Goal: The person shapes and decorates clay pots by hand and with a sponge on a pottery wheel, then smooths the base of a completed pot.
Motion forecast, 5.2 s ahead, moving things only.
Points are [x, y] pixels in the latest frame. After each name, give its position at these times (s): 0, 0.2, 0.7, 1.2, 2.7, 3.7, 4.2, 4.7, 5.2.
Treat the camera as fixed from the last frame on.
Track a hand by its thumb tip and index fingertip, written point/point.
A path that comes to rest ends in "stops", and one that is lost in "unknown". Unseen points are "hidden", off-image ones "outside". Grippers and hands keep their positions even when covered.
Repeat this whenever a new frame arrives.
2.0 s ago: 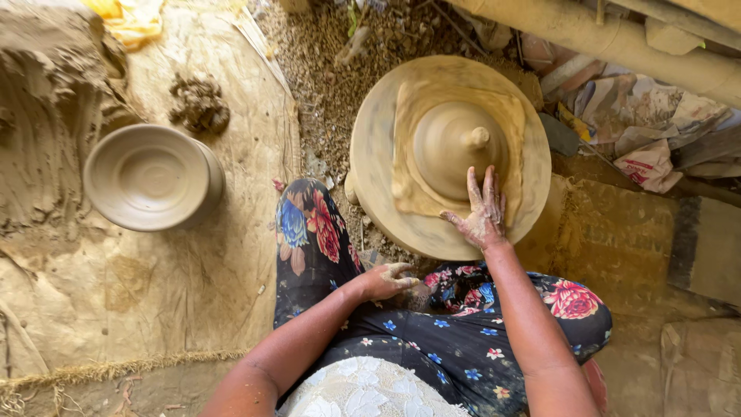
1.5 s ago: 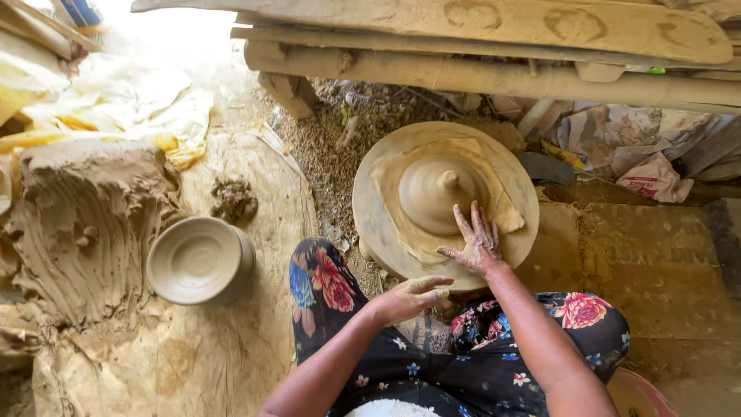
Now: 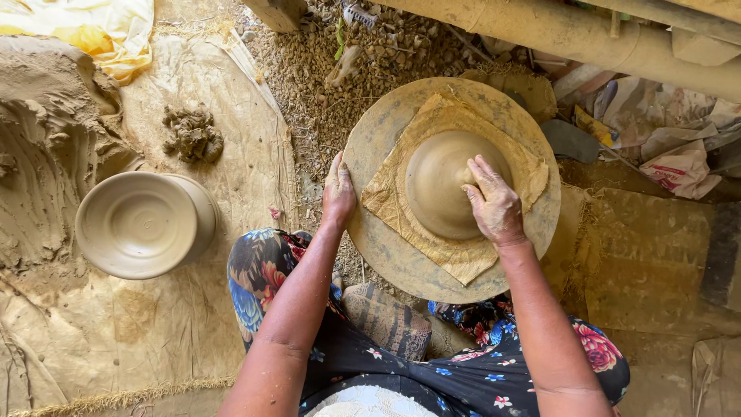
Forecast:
round pottery wheel with clay lid: [452, 190] [452, 192] [450, 191] [450, 194] [468, 196] stops
left hand: [343, 166]/[339, 152] [343, 163]/[340, 152] [343, 159]/[340, 150] [342, 160]/[341, 150] [263, 162]/[289, 119] outside outside outside outside
right hand: [465, 187]/[471, 159] [459, 192]/[476, 159] [468, 174]/[472, 161] [470, 170]/[494, 144] outside outside outside [548, 407]/[574, 399] [523, 400]/[560, 398]

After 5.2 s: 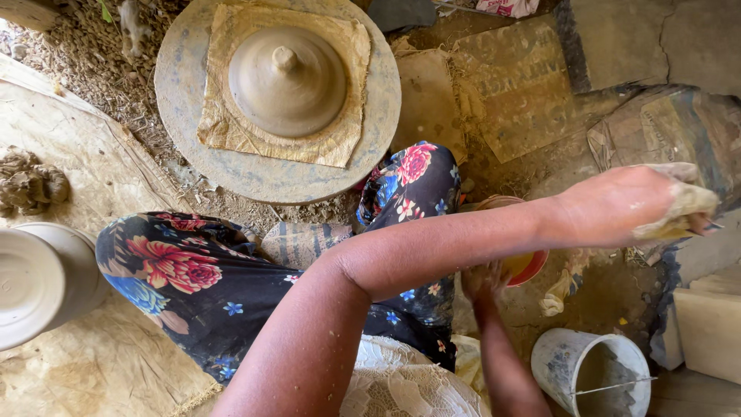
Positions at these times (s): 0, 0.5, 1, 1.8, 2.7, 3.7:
round pottery wheel with clay lid: [278, 93] [278, 93] [278, 93] [278, 93] [293, 107] [283, 102]
pink clay-stained cloth strip: [692, 218] [558, 217] [521, 54] [335, 71] [299, 65] [293, 68]
left hand: [696, 234]/[715, 216] [621, 204]/[630, 191] [381, 65]/[358, 46] [247, 57]/[227, 52] [206, 177]/[191, 190] [177, 145]/[153, 157]
right hand: [464, 262]/[492, 243] [531, 239]/[537, 215] [518, 3]/outside [340, 63]/[339, 59] [280, 72]/[294, 84] [277, 75]/[291, 88]

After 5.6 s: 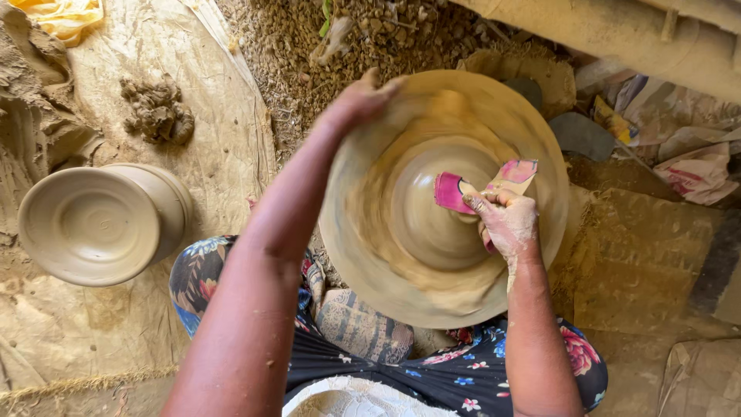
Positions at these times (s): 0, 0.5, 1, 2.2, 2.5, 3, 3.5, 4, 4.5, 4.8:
round pottery wheel with clay lid: [443, 199] [450, 200] [446, 199] [452, 185] stops
pink clay-stained cloth strip: [482, 191] [482, 190] [487, 186] [502, 180] [494, 176] [493, 175] [496, 173] [497, 173] [499, 172] [503, 174]
left hand: [399, 85]/[373, 69] [350, 172]/[311, 146] [361, 260]/[365, 250] [405, 336]/[394, 315] [405, 341]/[403, 315] [401, 346]/[402, 318] stops
right hand: [468, 195]/[472, 202] [468, 193]/[469, 201] [472, 191]/[473, 201] [482, 189]/[500, 172] [475, 192]/[475, 178] [478, 188]/[481, 183] [484, 186]/[489, 179] [484, 187]/[487, 181] [488, 184]/[490, 180] [490, 185]/[491, 181]

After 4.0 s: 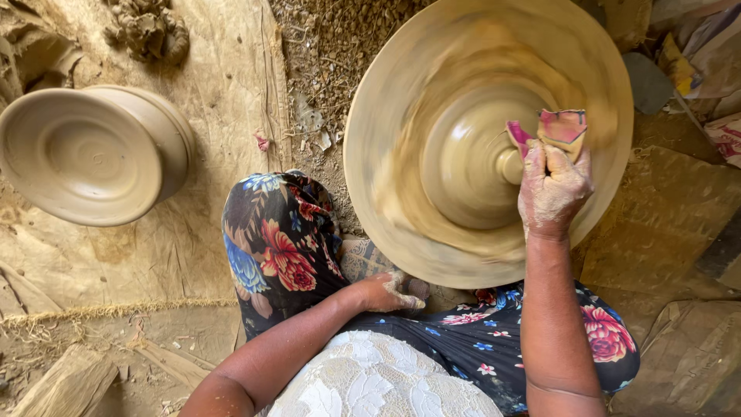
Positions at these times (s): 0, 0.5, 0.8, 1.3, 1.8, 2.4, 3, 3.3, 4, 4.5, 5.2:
pink clay-stained cloth strip: [551, 132] [554, 131] [558, 134] [558, 131] [560, 122] [570, 96] [572, 115] [572, 114] [575, 118] [572, 118] [567, 126]
left hand: [422, 306]/[417, 277] [422, 307]/[416, 273] [422, 306]/[414, 278] [423, 306]/[417, 280] [417, 300]/[417, 274] [419, 291]/[411, 255] [411, 279]/[423, 262] [418, 280]/[412, 256] [423, 283]/[413, 253] [423, 282]/[413, 252] [426, 287]/[415, 253]
right hand: [534, 148]/[537, 141] [538, 145]/[541, 140] [539, 146]/[541, 142] [542, 144]/[542, 142] [545, 135]/[548, 135] [554, 111]/[560, 112] [543, 131]/[552, 123] [541, 133]/[549, 123] [537, 134]/[550, 126] [539, 135]/[552, 125] [532, 142]/[545, 133]

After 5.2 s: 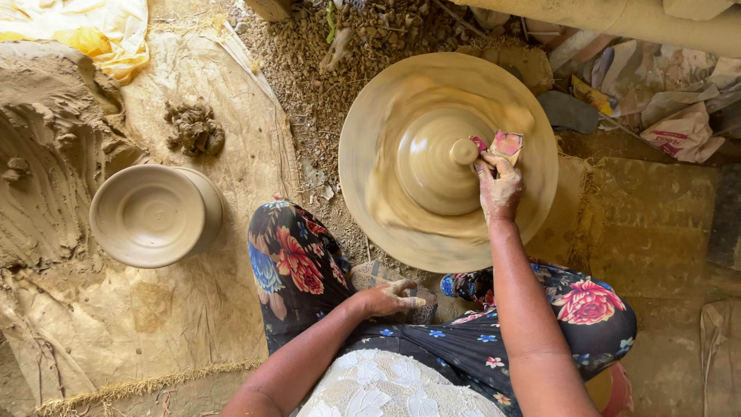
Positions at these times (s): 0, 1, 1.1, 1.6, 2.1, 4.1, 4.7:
pink clay-stained cloth strip: [498, 146] [503, 152] [502, 152] [499, 158] [504, 159] [503, 161] [498, 156]
left hand: [424, 303]/[414, 283] [424, 302]/[415, 282] [423, 301]/[414, 284] [425, 302]/[417, 283] [424, 304]/[415, 282] [363, 176]/[355, 184] [354, 93]/[327, 92]

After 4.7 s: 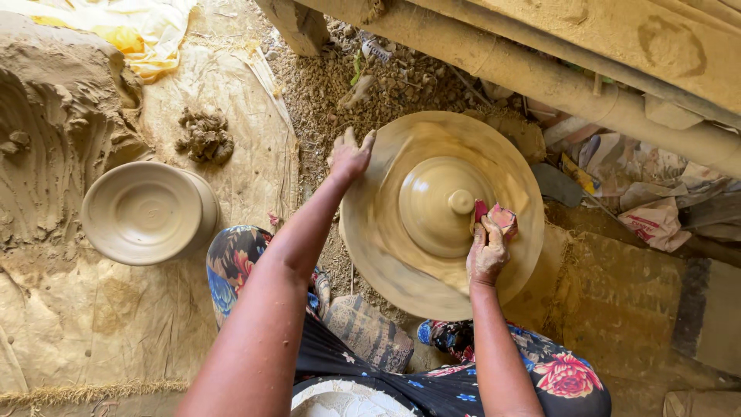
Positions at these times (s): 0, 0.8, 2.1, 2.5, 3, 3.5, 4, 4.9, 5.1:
round pottery wheel with clay lid: [442, 215] [441, 218] [445, 216] [445, 216] [445, 216] [459, 216] [427, 228] [439, 221] [436, 228]
pink clay-stained cloth strip: [496, 218] [498, 219] [485, 238] [556, 313] outside hidden hidden hidden hidden
left hand: [372, 136]/[346, 129] [373, 134]/[350, 137] [418, 341]/[407, 328] [423, 344]/[414, 330] [401, 340]/[399, 330] [402, 211]/[412, 199] [336, 186]/[338, 173] [340, 190]/[338, 170] [387, 195]/[372, 169]
right hand: [479, 225]/[485, 219] [483, 228]/[488, 221] [472, 242]/[476, 239] [576, 311]/[587, 295] outside outside [657, 414]/[655, 395] [539, 284]/[532, 270] [525, 251]/[524, 245]

